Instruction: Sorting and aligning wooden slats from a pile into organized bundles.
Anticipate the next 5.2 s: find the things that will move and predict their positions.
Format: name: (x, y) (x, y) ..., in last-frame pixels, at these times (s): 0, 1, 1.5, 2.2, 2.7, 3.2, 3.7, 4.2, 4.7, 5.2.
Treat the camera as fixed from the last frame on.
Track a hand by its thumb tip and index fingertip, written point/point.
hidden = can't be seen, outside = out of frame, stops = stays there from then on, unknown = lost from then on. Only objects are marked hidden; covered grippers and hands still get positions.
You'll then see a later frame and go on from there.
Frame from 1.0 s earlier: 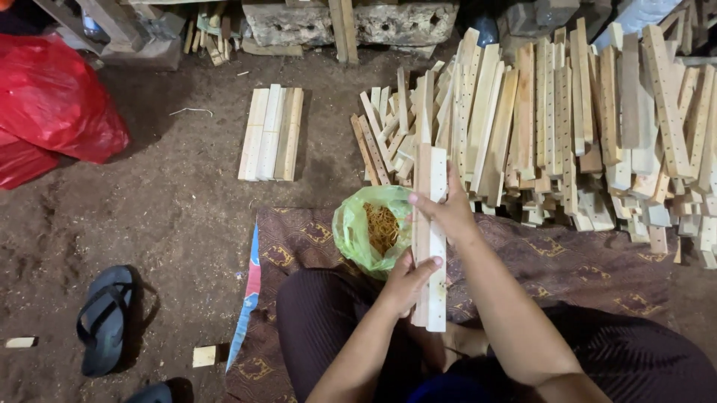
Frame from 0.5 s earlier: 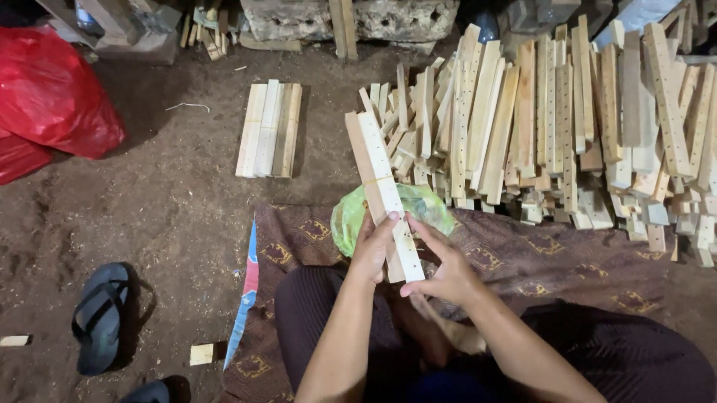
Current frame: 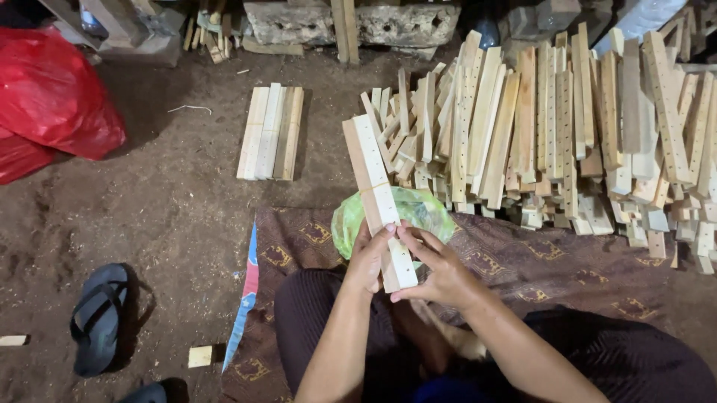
banded bundle of wooden slats: (379, 204) (361, 163) (323, 135) (310, 129) stops
pale drilled wooden slat: (463, 123) (463, 123) (463, 123) (463, 123) (463, 123) (463, 123) (463, 123) (483, 126) (461, 126) (426, 104)
left hand: (391, 225)/(379, 210) (357, 218)/(335, 216) (315, 179)/(304, 184) (308, 180)/(300, 184) (309, 175)/(297, 181) (325, 167)/(306, 171) (437, 193)/(432, 178) (466, 202)/(462, 196) (446, 198)/(449, 207) (442, 169)/(420, 160)
right hand: (391, 299)/(398, 229) (359, 150)/(368, 149) (327, 139)/(338, 129) (314, 134)/(324, 120) (315, 144)/(329, 126) (352, 174)/(355, 156) (445, 191)/(442, 172) (486, 197)/(496, 176) (477, 169)/(483, 163) (484, 164)/(499, 167)

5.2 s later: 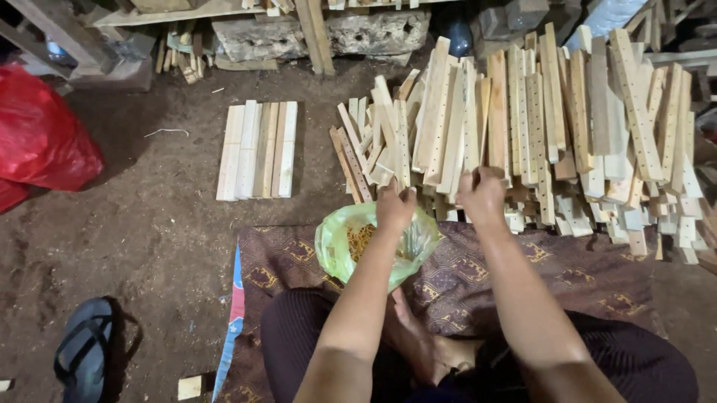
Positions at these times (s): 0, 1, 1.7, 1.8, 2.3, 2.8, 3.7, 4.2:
pale drilled wooden slat: (389, 132) (399, 148) stops
cream wooden slat: (402, 146) (401, 183) (416, 200) (404, 195) hidden hidden hidden hidden
tan drilled wooden slat: (454, 129) (436, 138) (435, 201) (424, 204) (403, 213) (399, 215) (442, 219) (477, 212)
left hand: (414, 191)/(393, 182) (406, 202)/(389, 198) (436, 238)/(421, 220) (428, 237)/(414, 223) (431, 239)/(426, 229) (411, 232)/(417, 230) (452, 222)/(448, 228) (488, 217)/(477, 217)
right hand: (456, 183)/(472, 184) (451, 190)/(446, 190) (435, 278)/(434, 272) (437, 283)/(442, 263) (437, 307)/(433, 279) (425, 316)/(428, 288) (516, 244)/(534, 236) (547, 237)/(547, 226)

